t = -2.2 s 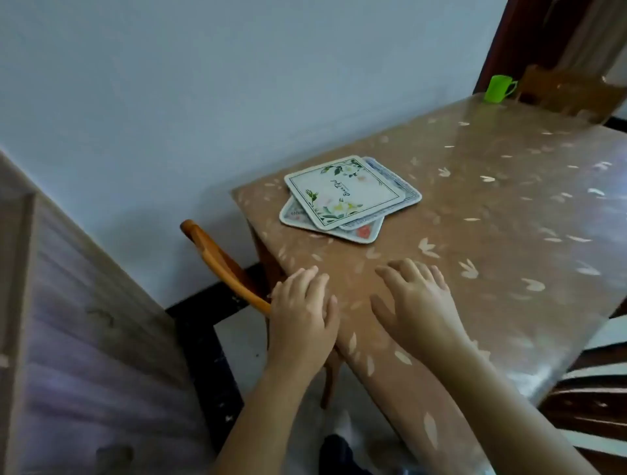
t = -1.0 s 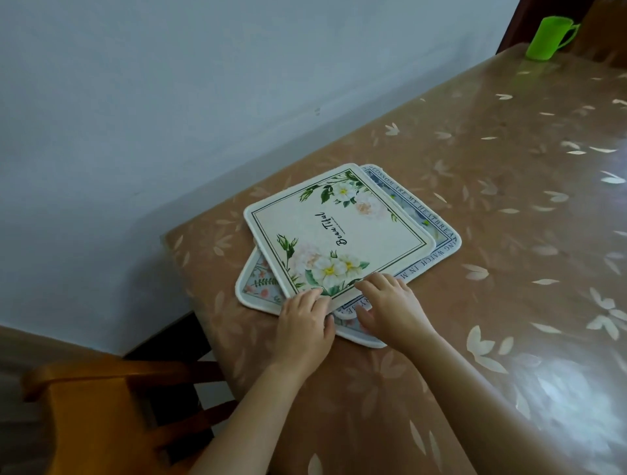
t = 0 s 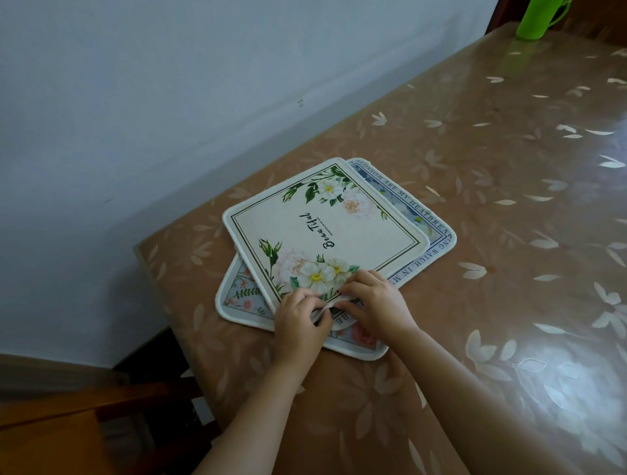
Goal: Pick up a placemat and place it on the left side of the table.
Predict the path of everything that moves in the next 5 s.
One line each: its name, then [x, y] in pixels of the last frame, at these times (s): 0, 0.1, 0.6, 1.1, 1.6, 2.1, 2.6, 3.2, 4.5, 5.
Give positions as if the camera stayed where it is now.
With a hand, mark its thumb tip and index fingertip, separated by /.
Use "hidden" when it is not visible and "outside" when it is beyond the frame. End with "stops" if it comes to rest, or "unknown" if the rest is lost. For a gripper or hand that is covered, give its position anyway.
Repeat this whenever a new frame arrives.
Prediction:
white floral placemat with 'Beautiful' text: [324, 233] [324, 233] [333, 269] [362, 383] outside outside hidden outside [614, 373] [623, 393]
left hand: [325, 311]/[324, 307] [323, 311]/[323, 307] [316, 343]/[317, 346] outside outside unknown
right hand: [337, 306]/[343, 295] [339, 307]/[341, 294] [364, 335]/[361, 328] [394, 466]/[399, 467] outside unknown

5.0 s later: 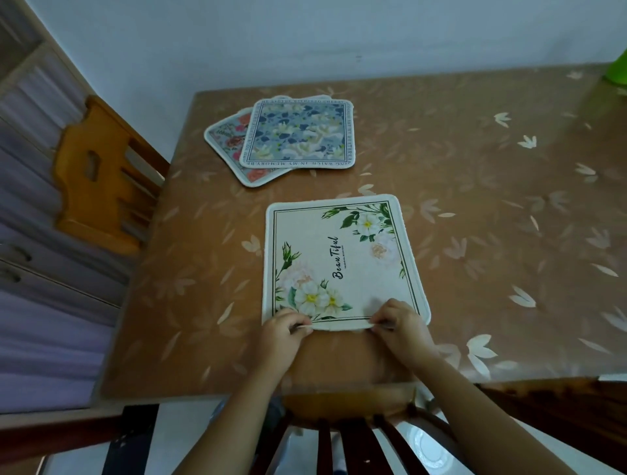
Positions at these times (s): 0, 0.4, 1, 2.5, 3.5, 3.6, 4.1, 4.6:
white floral placemat with 'Beautiful' text: [341, 261] [336, 275] [322, 279] [272, 302] [315, 284] [331, 278] [346, 277] [345, 280]
left hand: [310, 326]/[311, 322] [300, 342]/[302, 338] [342, 348]/[342, 337] [246, 369]/[247, 363] [276, 346]/[279, 347] [291, 340]/[294, 341] [307, 360]/[307, 357] [304, 361]/[304, 361]
right hand: [375, 330]/[372, 325] [386, 348]/[385, 342] [355, 347]/[358, 349] [279, 355]/[280, 357] [363, 339]/[363, 334] [377, 338]/[378, 333] [393, 361]/[395, 351] [397, 356]/[400, 351]

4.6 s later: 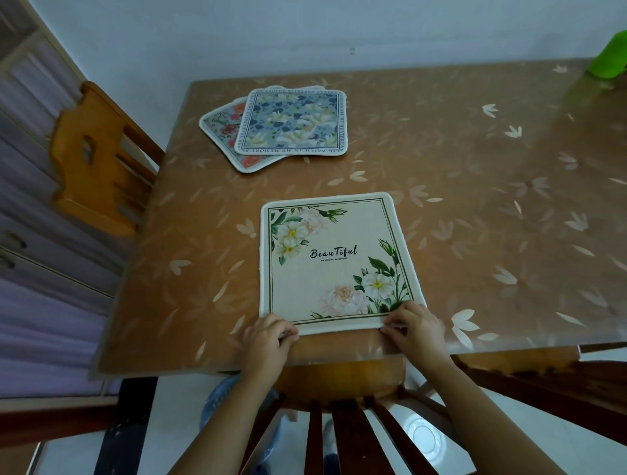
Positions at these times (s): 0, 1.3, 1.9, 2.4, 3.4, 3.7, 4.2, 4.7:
left hand: [297, 335]/[296, 334] [295, 337]/[297, 337] [295, 340]/[297, 337] [296, 339]/[298, 336] [323, 261]/[320, 237] [321, 222]/[319, 200] [310, 233]/[301, 207] [325, 293]/[309, 259]
right hand: [385, 329]/[388, 325] [384, 335]/[387, 331] [386, 335]/[387, 330] [384, 330]/[385, 328] [327, 263]/[330, 228] [324, 226]/[326, 200] [345, 227]/[354, 202] [359, 284]/[369, 251]

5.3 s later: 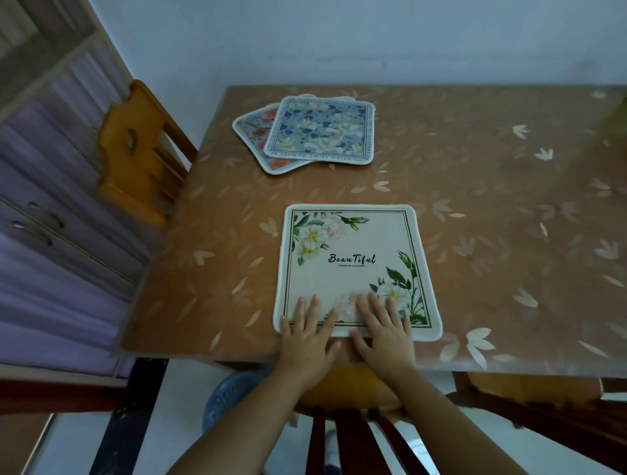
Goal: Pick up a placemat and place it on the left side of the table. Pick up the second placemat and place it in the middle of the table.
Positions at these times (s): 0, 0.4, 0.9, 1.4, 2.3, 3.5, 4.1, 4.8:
left hand: [340, 338]/[336, 305] [266, 345]/[268, 320] outside outside [59, 177]/[62, 158] [240, 134]/[249, 127] [268, 157]/[274, 151] [270, 149]/[270, 147]
right hand: [350, 328]/[359, 296] [292, 341]/[291, 313] outside outside [62, 166]/[83, 153] [253, 145]/[260, 139] [272, 163]/[280, 151] [276, 152]/[281, 145]

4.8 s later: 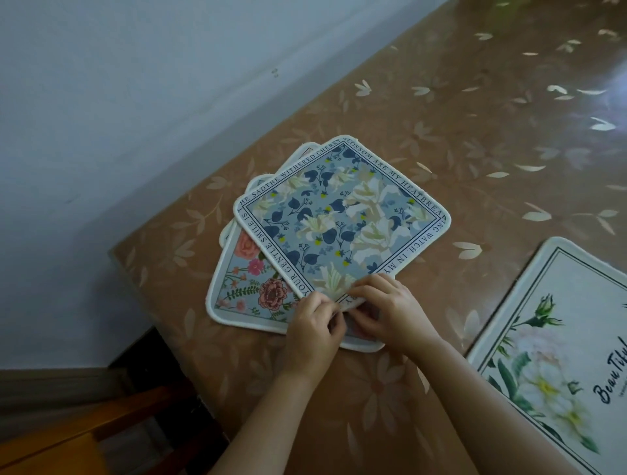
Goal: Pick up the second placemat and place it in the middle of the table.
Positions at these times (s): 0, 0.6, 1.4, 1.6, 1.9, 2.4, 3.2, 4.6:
blue floral placemat with lettered border: [341, 221] [333, 275] outside outside outside hidden hidden outside
left hand: [337, 315]/[337, 313] [277, 372]/[294, 373] outside unknown
right hand: [352, 311]/[351, 296] [357, 350]/[356, 347] outside unknown

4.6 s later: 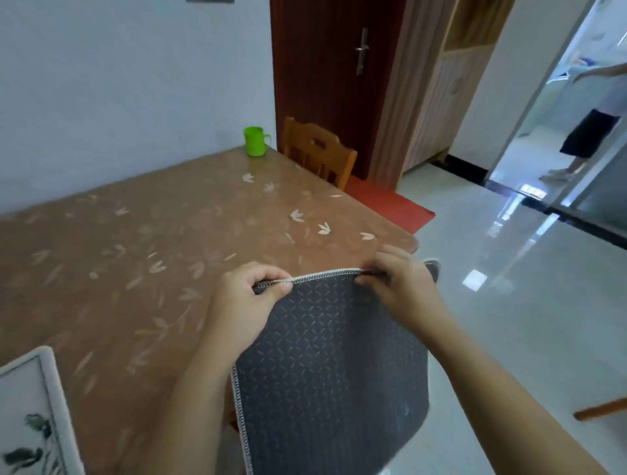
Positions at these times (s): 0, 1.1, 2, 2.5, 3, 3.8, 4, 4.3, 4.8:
blue floral placemat with lettered border: [331, 367] [226, 226] [244, 259] [266, 267] [271, 270] [276, 274] stops
left hand: [288, 283]/[295, 285] [217, 261]/[217, 257] [250, 315]/[248, 311] [273, 326]/[270, 324] [276, 331]/[272, 328] [278, 335]/[278, 334] [279, 334]/[278, 333] [279, 333]/[278, 332] [278, 337]/[273, 337]
right hand: [360, 277]/[363, 270] [264, 231]/[262, 230] [290, 283]/[290, 279] [313, 296]/[314, 292] [328, 287]/[326, 285] [334, 289]/[331, 286] stops

